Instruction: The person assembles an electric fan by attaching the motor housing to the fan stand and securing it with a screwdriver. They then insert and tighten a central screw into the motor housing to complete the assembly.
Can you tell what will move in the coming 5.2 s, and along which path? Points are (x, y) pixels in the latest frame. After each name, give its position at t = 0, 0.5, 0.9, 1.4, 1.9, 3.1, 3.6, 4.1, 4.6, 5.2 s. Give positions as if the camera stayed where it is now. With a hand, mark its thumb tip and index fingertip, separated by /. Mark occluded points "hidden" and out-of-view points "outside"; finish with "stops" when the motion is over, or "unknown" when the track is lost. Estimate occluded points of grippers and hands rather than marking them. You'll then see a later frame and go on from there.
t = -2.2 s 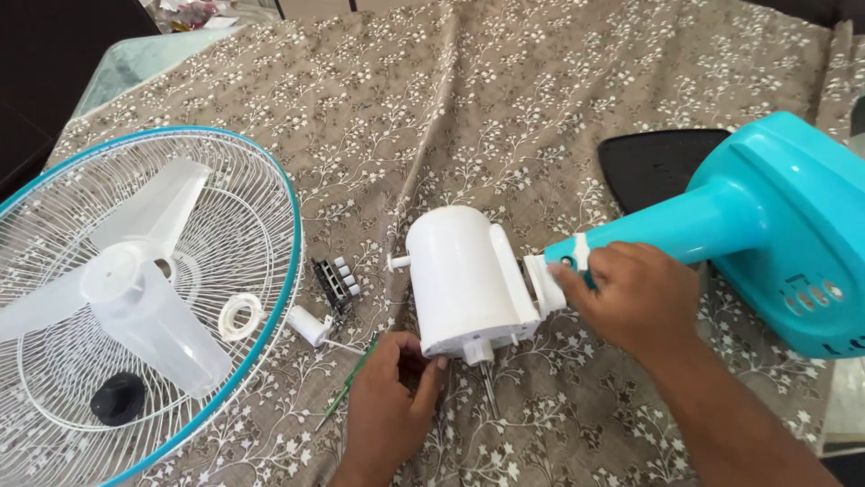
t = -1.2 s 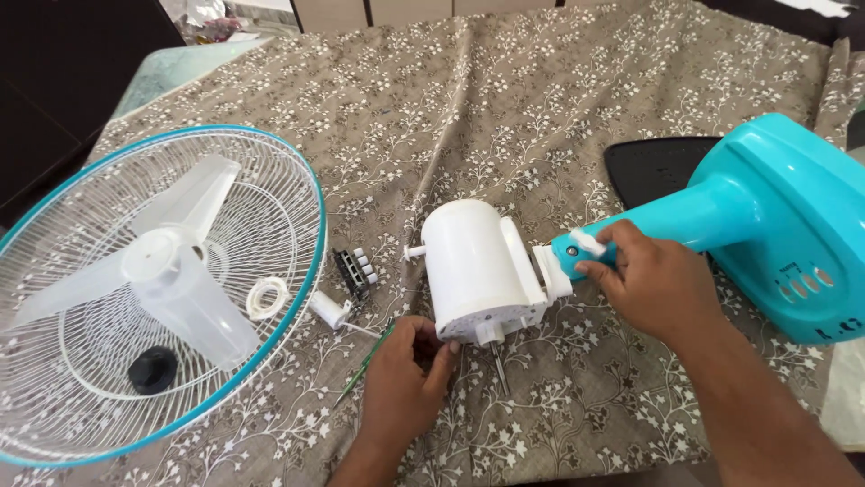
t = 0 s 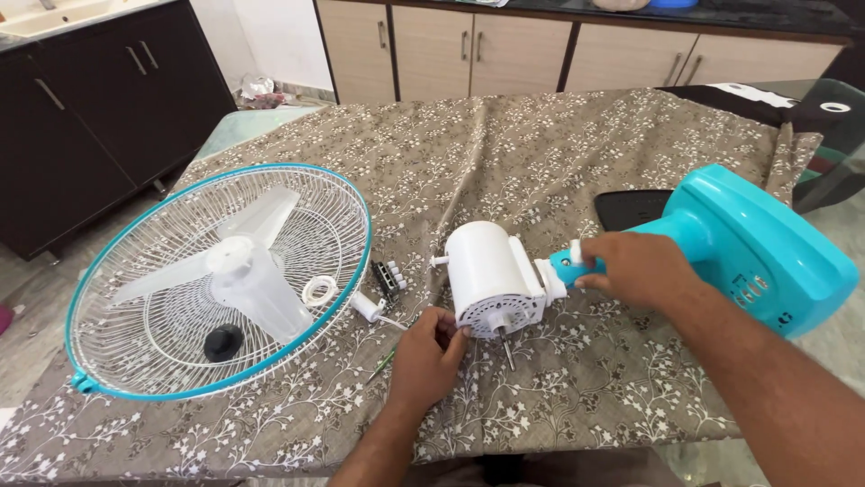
turquoise fan stand with white motor housing: (655, 241) (651, 239) (648, 238) (648, 237) (653, 239) (647, 254) (645, 266) (643, 266) (648, 263) (654, 257)
right hand: (577, 287)/(591, 265) (569, 300)/(576, 263) (568, 302)/(582, 264) (564, 286)/(574, 241) (567, 240)/(573, 223) (568, 258)/(588, 254) (570, 255)/(583, 260) (570, 261)/(586, 258) (585, 272)/(578, 246) (564, 271)/(574, 265)

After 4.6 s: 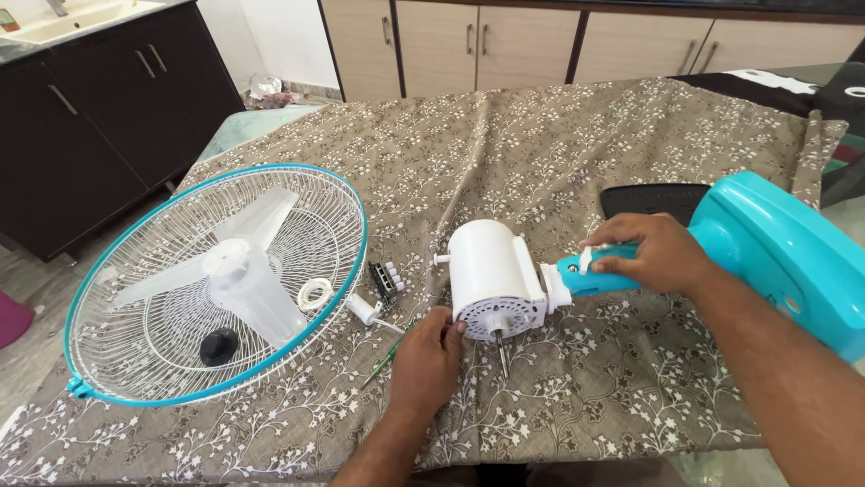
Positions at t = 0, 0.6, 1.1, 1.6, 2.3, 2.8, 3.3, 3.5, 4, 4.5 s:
green screwdriver: (384, 361) (384, 361) (384, 361) (384, 361) (382, 366) (381, 368) (308, 392) (310, 392) (301, 396) (301, 396)
left hand: (462, 321)/(457, 335) (459, 321)/(451, 332) (459, 321)/(451, 333) (458, 323)/(451, 336) (434, 330)/(429, 325) (365, 391)/(364, 383) (283, 420)/(283, 411) (294, 419)/(288, 412) (351, 370)/(346, 328) (364, 362)/(371, 344)
right hand: (592, 270)/(586, 243) (570, 269)/(581, 264) (576, 281)/(578, 234) (586, 271)/(566, 250) (507, 370)/(504, 362) (408, 402)/(395, 364) (396, 348)/(393, 312) (386, 356)/(391, 317) (394, 328)/(384, 307) (390, 332)/(390, 323)

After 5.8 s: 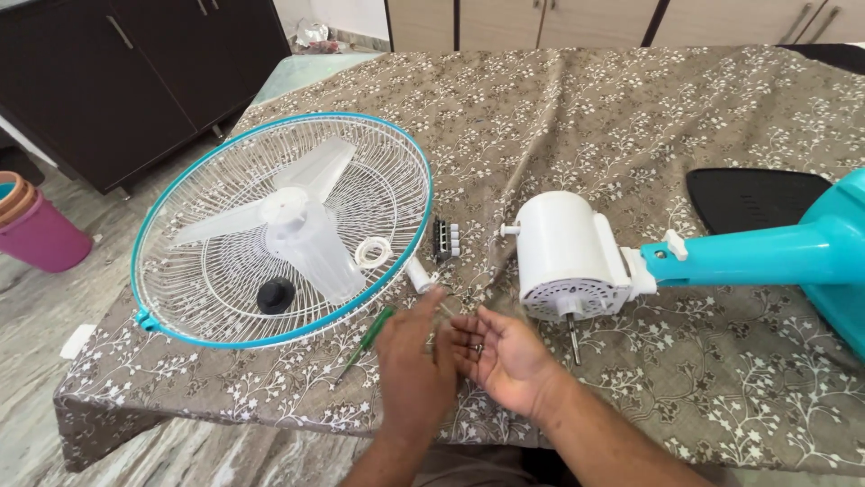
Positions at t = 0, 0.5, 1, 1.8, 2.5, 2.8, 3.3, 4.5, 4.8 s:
turquoise fan stand with white motor housing: (737, 258) (737, 258) (737, 258) (737, 258) (737, 258) (737, 258) (737, 258) (753, 246) (757, 227)
small white cylinder with stem: (419, 276) (420, 274) (429, 265) (436, 270) stops
small metal screw: (477, 348) (491, 344) (495, 344) hidden hidden hidden hidden hidden hidden
left hand: (443, 325)/(439, 293) (447, 312)/(446, 305) (457, 300)/(453, 303) (465, 338)/(458, 334) (472, 342)/(461, 339) (472, 340)/(460, 338) (471, 337)/(459, 337) (592, 291)/(599, 295) (634, 246)/(631, 237)
right hand: (484, 309)/(462, 322) (509, 300)/(476, 315) (521, 298)/(472, 313) (505, 323)/(523, 356) (763, 347)/(752, 329) (680, 357)/(704, 310) (785, 341)/(782, 325) (761, 340)/(770, 347) (772, 339)/(778, 346)

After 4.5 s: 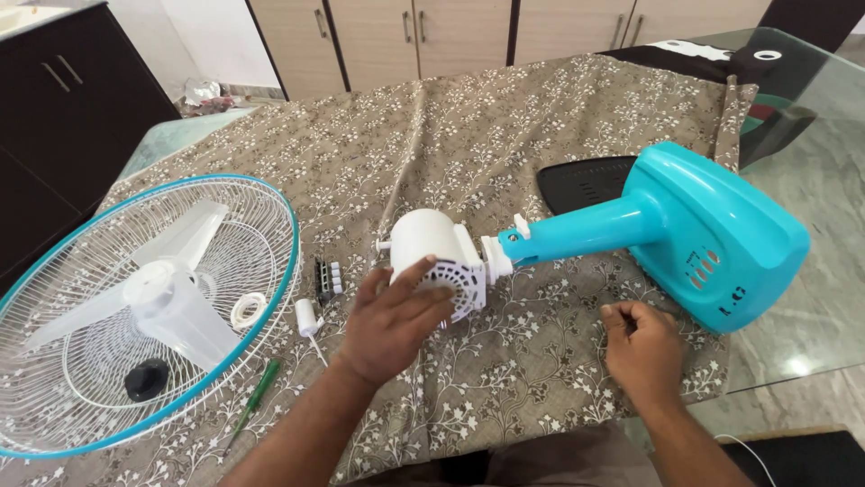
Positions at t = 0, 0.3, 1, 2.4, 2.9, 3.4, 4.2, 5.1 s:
turquoise fan stand with white motor housing: (592, 229) (586, 212) (590, 234) (605, 240) (603, 236) stops
left hand: (443, 303)/(451, 305) (453, 258)/(450, 251) (466, 286)/(469, 287) (471, 267)/(467, 262) (468, 266)/(470, 262) (470, 261)/(466, 267) (476, 263)/(474, 277) (467, 260)/(465, 281)
right hand: (605, 309)/(615, 312) (611, 306)/(620, 309) (631, 297)/(628, 305) (528, 255)/(521, 289) (523, 262)/(524, 288) (526, 266)/(525, 292) (460, 345)/(493, 306) (502, 337)/(521, 317)

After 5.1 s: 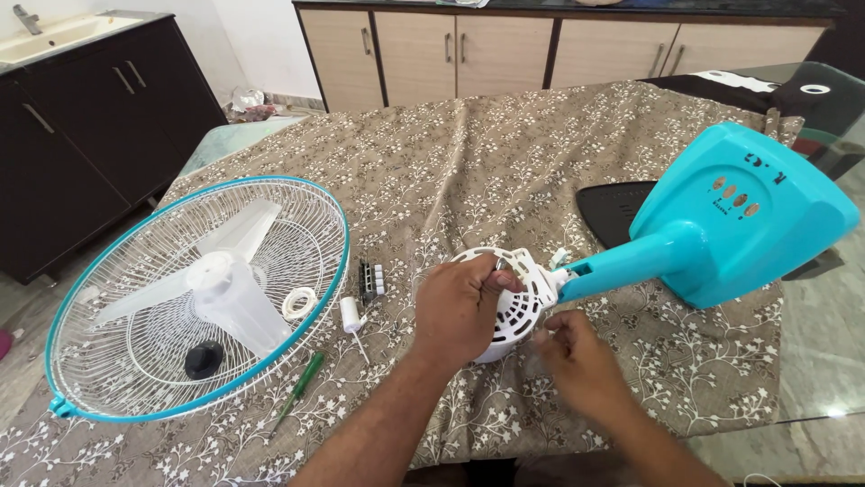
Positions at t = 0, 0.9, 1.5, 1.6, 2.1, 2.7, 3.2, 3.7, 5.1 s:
right hand: (535, 349)/(554, 331) (518, 307)/(520, 299) (516, 317)/(514, 307) (515, 317)/(513, 306) (513, 317)/(511, 310) (513, 317)/(513, 308) (517, 323)/(509, 314) (521, 332)/(514, 322) (487, 368)/(506, 320)

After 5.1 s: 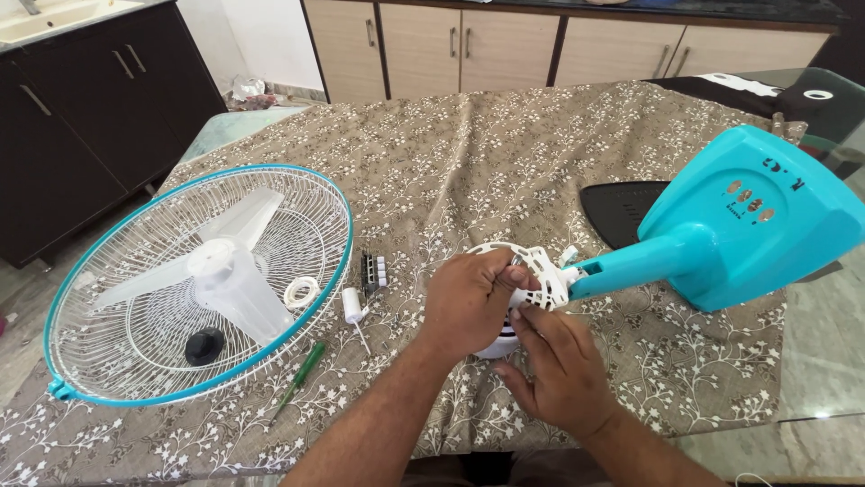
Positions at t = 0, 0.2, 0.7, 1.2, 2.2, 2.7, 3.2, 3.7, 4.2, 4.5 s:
green screwdriver: (299, 379) (299, 379) (299, 379) (299, 379) (299, 379) (299, 379) (300, 381) (323, 402) (477, 376) (588, 358)
right hand: (495, 363)/(515, 316) (493, 360)/(516, 309) (491, 348)/(514, 313) (490, 350)/(522, 301) (464, 411)/(485, 406) (327, 452)/(297, 407) (318, 433)/(297, 381) (346, 421)/(346, 392) (512, 409)/(491, 400) (576, 370)/(561, 355)

